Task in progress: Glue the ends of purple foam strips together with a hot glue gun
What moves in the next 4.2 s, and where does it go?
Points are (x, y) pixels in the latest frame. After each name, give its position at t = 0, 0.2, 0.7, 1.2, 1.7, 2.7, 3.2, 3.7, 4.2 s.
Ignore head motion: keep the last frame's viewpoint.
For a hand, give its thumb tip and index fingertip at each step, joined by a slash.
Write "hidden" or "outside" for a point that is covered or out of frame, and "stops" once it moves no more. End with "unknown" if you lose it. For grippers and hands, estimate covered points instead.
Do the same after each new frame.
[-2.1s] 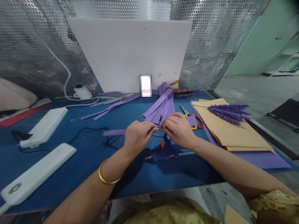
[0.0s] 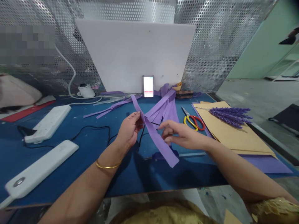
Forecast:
long purple foam strip: (149, 126) (146, 125) (144, 125) (141, 125) (153, 126) (151, 125) stops
blue hot glue gun: (165, 154) (165, 154) (165, 155) (176, 114) (170, 121) (168, 130) (165, 130) stops
left hand: (144, 112)/(142, 116) (140, 111)/(139, 114) (136, 110)/(136, 112) (134, 109)/(135, 111) (153, 117)/(149, 123) (148, 114)/(147, 118) stops
right hand: (167, 139)/(158, 133) (173, 136)/(161, 137) (170, 145)/(164, 149) (176, 126)/(171, 123) (159, 131)/(163, 129) (161, 135)/(168, 134) (159, 136)/(168, 136) stops

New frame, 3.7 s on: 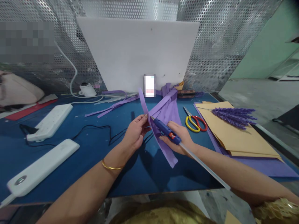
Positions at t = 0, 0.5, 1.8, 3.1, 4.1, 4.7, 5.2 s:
long purple foam strip: (151, 125) (151, 124) (150, 121) (148, 120) (144, 117) (143, 116) (141, 118)
left hand: (151, 114)/(149, 119) (151, 114)/(148, 119) (151, 114)/(147, 118) (148, 112)/(145, 116) (143, 109)/(140, 113) (142, 108)/(139, 113) (139, 107)/(136, 110)

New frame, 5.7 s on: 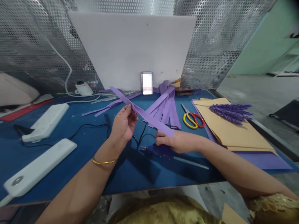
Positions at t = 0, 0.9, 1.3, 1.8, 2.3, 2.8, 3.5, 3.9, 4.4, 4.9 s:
long purple foam strip: (140, 111) (130, 108) (137, 112) (146, 121) (153, 122) (154, 122) (154, 125) (154, 126) (153, 128) (153, 129)
blue hot glue gun: (161, 150) (165, 145) stops
left hand: (133, 103)/(130, 107) (149, 113)/(146, 113) (153, 116)/(151, 118) (156, 122)/(154, 118) (159, 125)/(156, 122) (157, 124)/(157, 123) (159, 126)/(158, 127) stops
right hand: (170, 144)/(159, 148) (172, 115)/(179, 109) (165, 119)/(169, 121) (166, 120)/(168, 123) (167, 120)/(166, 119) (166, 121)/(164, 121) (162, 125)/(162, 126) stops

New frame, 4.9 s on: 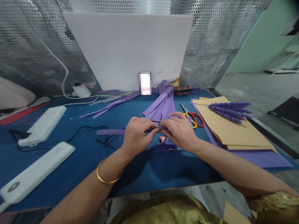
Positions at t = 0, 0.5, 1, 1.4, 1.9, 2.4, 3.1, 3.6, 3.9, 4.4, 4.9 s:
long purple foam strip: (152, 130) (150, 129) (148, 130) (147, 129) (152, 127) (153, 129) (157, 124) (160, 121) (156, 120) (150, 107) (144, 120)
left hand: (158, 128)/(158, 130) (145, 117)/(145, 126) (147, 116)/(142, 129) (139, 112)/(138, 120) (154, 122)/(155, 120) (158, 127)/(158, 129) (153, 122)/(153, 125) (152, 122)/(150, 124) (150, 120)/(140, 125) (105, 101)/(101, 107) (149, 115)/(148, 117)
right hand: (160, 128)/(161, 128) (161, 125)/(162, 126) (162, 125)/(162, 126) (163, 124)/(162, 126) (162, 125)/(162, 125) (161, 127)/(162, 127) (167, 118)/(168, 118) (169, 114)/(171, 114) (169, 116)/(172, 115) (194, 112)/(199, 112) (151, 124)/(155, 124)

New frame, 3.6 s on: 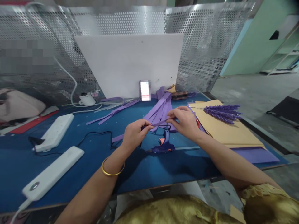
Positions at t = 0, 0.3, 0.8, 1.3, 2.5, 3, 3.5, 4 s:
long purple foam strip: (159, 124) (156, 123) (150, 112) (145, 124) (132, 116) (131, 116) (140, 120) (147, 123)
blue hot glue gun: (164, 147) (164, 147) (164, 147) (164, 147) (164, 149) (182, 133) (188, 112) (171, 121)
left hand: (152, 126)/(150, 128) (150, 124)/(142, 129) (112, 109)/(108, 115) (149, 119)/(148, 121) (126, 111)/(125, 115) (126, 111)/(125, 115) (139, 115)/(138, 118) (148, 120)/(148, 123)
right hand: (167, 118)/(168, 118) (167, 120)/(169, 119) (188, 116)/(192, 115) (151, 127)/(155, 127) (167, 145)/(162, 146) (181, 142)/(175, 138) (178, 112)/(181, 111) (162, 130)/(166, 127)

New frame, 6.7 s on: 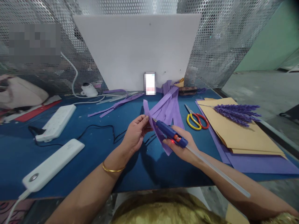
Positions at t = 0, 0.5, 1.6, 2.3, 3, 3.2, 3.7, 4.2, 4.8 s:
long purple foam strip: (153, 124) (152, 123) (148, 120) (146, 119) (144, 117) (144, 117) (144, 117) (139, 122) (140, 118)
blue hot glue gun: (171, 134) (171, 134) (170, 134) (170, 135) (170, 136) (170, 136) (169, 135) (178, 124) (199, 135)
left hand: (152, 116)/(149, 121) (151, 116)/(147, 121) (147, 114)/(145, 118) (145, 112)/(143, 116) (143, 111)/(140, 116) (143, 111)/(140, 115) (143, 110)/(141, 115) (137, 107)/(136, 110) (138, 110)/(139, 111)
right hand: (164, 139)/(172, 140) (164, 139)/(172, 141) (164, 140)/(172, 142) (163, 140)/(169, 143) (164, 141)/(170, 143) (164, 141)/(171, 143) (163, 141)/(172, 142) (169, 127)/(174, 132) (195, 137)/(193, 129)

